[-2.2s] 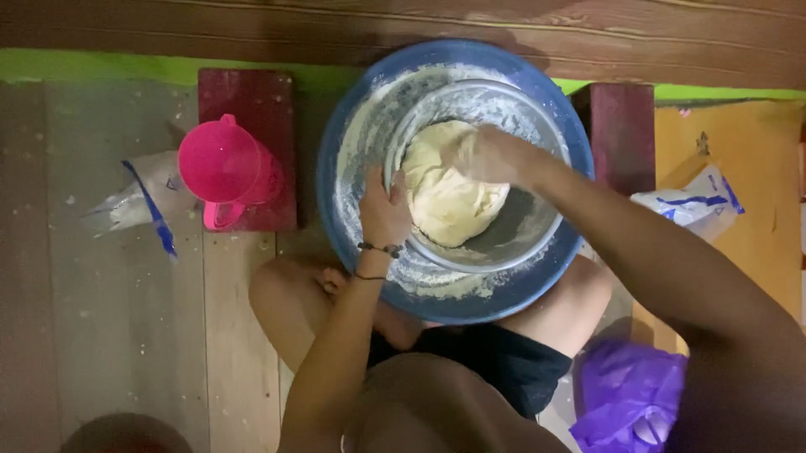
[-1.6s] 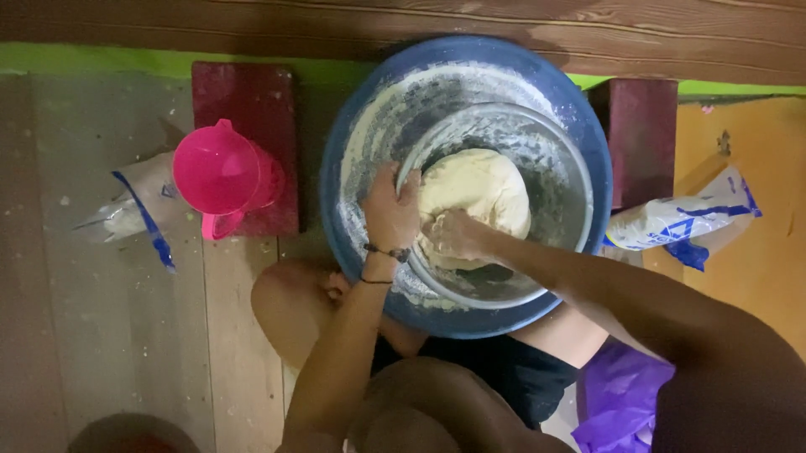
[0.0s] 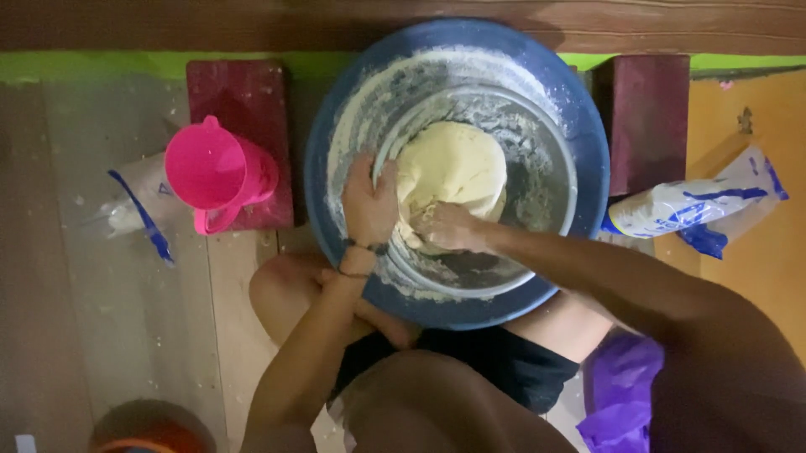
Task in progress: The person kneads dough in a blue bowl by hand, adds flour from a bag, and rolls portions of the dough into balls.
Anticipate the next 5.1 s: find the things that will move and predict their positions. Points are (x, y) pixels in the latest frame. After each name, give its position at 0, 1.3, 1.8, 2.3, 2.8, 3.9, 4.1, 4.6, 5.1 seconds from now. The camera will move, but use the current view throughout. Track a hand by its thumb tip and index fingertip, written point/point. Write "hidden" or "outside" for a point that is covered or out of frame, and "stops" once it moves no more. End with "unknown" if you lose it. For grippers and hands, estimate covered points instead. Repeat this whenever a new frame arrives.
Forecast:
metal mixing bowl: (475, 191) (469, 167) (473, 174) (470, 178) (473, 173) (459, 153) (459, 155) (479, 185) (480, 184)
large mass of dough: (451, 180) (443, 176) (449, 202) (449, 191) (456, 177) (428, 181) (432, 173) (452, 186) (459, 178)
left hand: (389, 159)/(385, 163) (374, 159)/(370, 147) (377, 157)/(375, 157) (382, 152)/(376, 152) (382, 151)/(378, 162) (363, 153)/(358, 138) (363, 154)/(359, 140) (384, 155)/(381, 145) (388, 145)/(388, 164)
right hand: (421, 221)/(420, 219) (426, 141)/(451, 115) (475, 246)/(476, 233) (458, 245)/(460, 235) (431, 221)/(433, 220) (433, 185)/(445, 174) (459, 187)/(469, 178) (426, 212)/(428, 214) (409, 195)/(406, 201)

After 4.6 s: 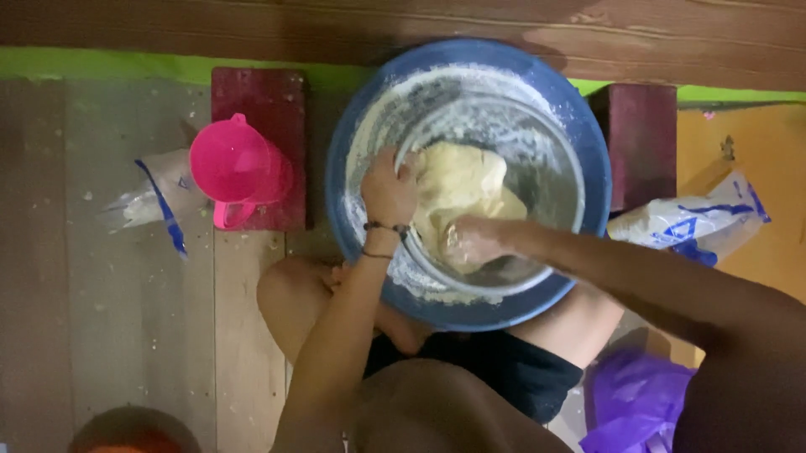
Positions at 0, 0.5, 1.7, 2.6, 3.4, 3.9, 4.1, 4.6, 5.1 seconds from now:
metal mixing bowl: (489, 195) (492, 190) (492, 199) (493, 188) (478, 178) (485, 178) (485, 177) (492, 183) (487, 170)
large mass of dough: (463, 195) (468, 190) (467, 201) (470, 191) (463, 186) (457, 201) (478, 217) (479, 207) (476, 180)
left hand: (401, 163)/(398, 154) (407, 153)/(406, 171) (406, 177)/(400, 163) (408, 172)/(408, 185) (393, 163)/(387, 156) (393, 163)/(395, 167) (396, 164)/(390, 157) stops
right hand: (438, 218)/(439, 221) (421, 203)/(418, 209) (462, 157)/(474, 155) (429, 227)/(436, 229) (448, 125)/(463, 131) (464, 192)/(469, 172) (493, 261)/(498, 247) (471, 238)/(472, 239) (419, 176)/(421, 192)

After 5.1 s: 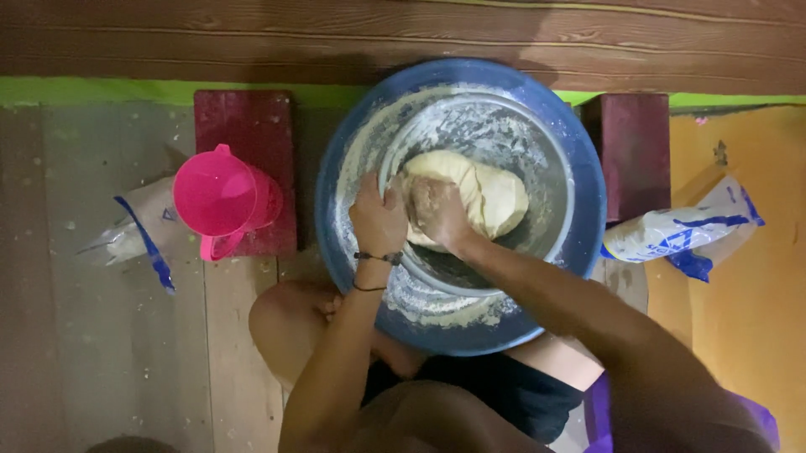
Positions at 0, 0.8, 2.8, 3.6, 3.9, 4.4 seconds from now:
metal mixing bowl: (476, 195) (478, 219) (492, 254) stops
large mass of dough: (466, 199) (451, 227) (470, 235) (461, 237) stops
handful of dough: hidden hidden (705, 275) (497, 254) (501, 248) (501, 258)
left hand: (385, 191)/(382, 181) (392, 194)/(373, 180) (491, 249)/(486, 193) (487, 241)/(486, 228) (497, 250)/(482, 225) (498, 262)/(492, 222)
right hand: (408, 198)/(412, 213) (486, 264)/(477, 185) (699, 308)/(744, 246) (494, 264)/(501, 239) (515, 256)/(515, 249) (516, 260)/(515, 245)

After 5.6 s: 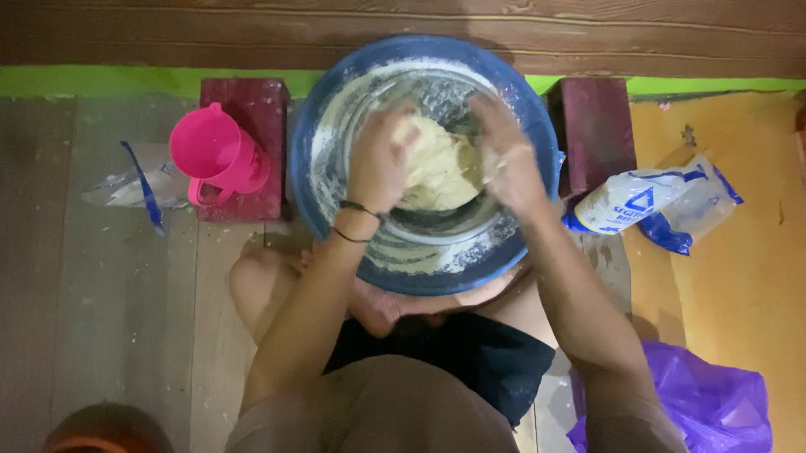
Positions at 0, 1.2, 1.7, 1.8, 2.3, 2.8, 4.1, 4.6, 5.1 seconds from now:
large mass of dough: (435, 164) (422, 163) (429, 168) (425, 170) (411, 169) (423, 167) stops
pink plastic jug: (217, 151) (217, 151) (217, 151) (217, 151) (217, 151) (217, 151) (216, 153) (127, 79) (125, 124)
left hand: (415, 129)/(411, 114) (411, 179)/(404, 174) (397, 153)/(395, 118) (394, 137)/(389, 100) (363, 123)/(350, 108) (363, 127)/(353, 114) (197, 169)/(192, 172) (97, 92)/(103, 106) (111, 137)/(116, 139)
right hand: (472, 141)/(473, 102) (447, 142)/(464, 136) (435, 165)/(446, 104) (417, 183)/(432, 111) (418, 149)/(432, 138) (437, 147)/(434, 92) (460, 196)/(456, 169) (474, 193)/(474, 183) (318, 274)/(319, 272)

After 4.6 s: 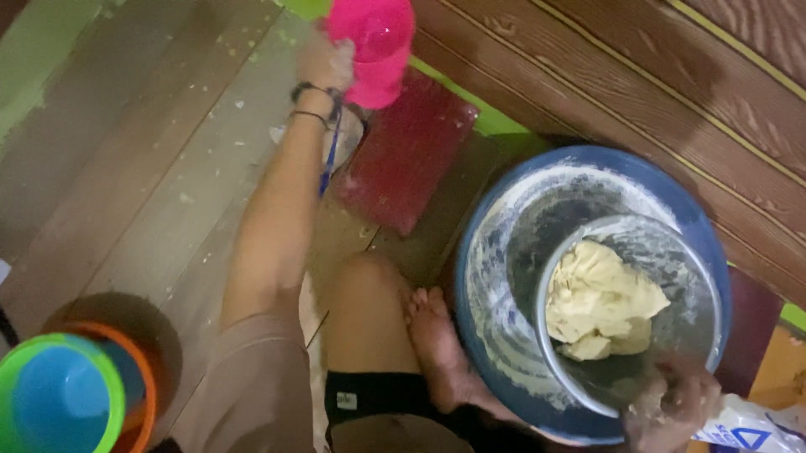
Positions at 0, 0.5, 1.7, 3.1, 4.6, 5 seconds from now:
metal mixing bowl: (628, 315) (628, 315) (443, 161) (400, 176) (450, 205) (450, 205)
large mass of dough: (602, 299) (602, 299) (429, 174) (393, 180) (453, 217) (453, 217)
pink plastic jug: (370, 44) (316, 62) (324, 61) stops
left hand: (343, 43)/(339, 59) (301, 69)/(304, 73) (339, 142)/(339, 125) (336, 193)/(309, 167) (581, 313)/(600, 296) (664, 333)/(635, 301)
right hand: (655, 373)/(660, 362) (420, 319)/(417, 313) (523, 197)/(540, 160) (414, 208)/(424, 198) (644, 353)/(646, 331) (690, 366)/(683, 314)

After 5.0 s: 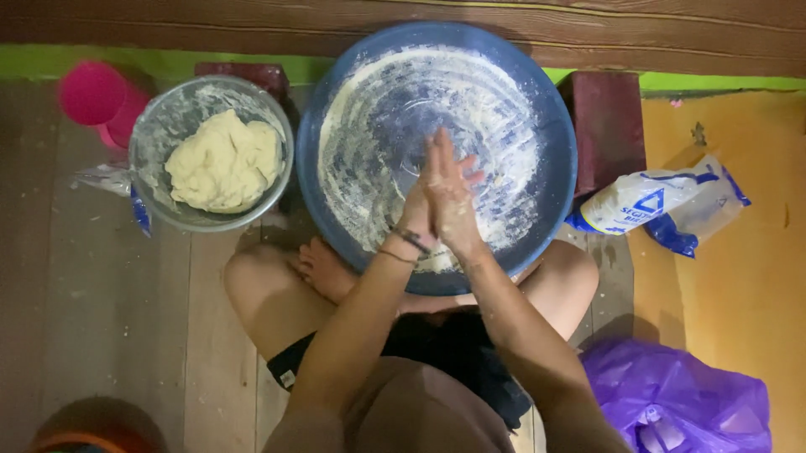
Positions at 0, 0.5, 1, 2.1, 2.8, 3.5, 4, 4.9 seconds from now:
metal mixing bowl: (212, 154) (212, 154) (212, 154) (181, 153) (212, 155) (221, 152) stops
large mass of dough: (224, 162) (224, 162) (224, 162) (216, 170) (200, 178) (236, 167) (229, 158) (251, 157)
left hand: (453, 156)/(446, 147) (461, 172)/(463, 167) (374, 141)/(364, 131) (162, 189)/(116, 172) (175, 204)/(130, 193) (220, 173)/(201, 144) (218, 164)/(196, 153) (243, 158)/(196, 150)
right hand: (447, 166)/(442, 129) (500, 155)/(486, 122) (496, 178)/(478, 156) (229, 173)/(196, 137) (214, 181)/(205, 157) (250, 156)/(245, 137) (226, 145)/(230, 120) (450, 118)/(463, 95)

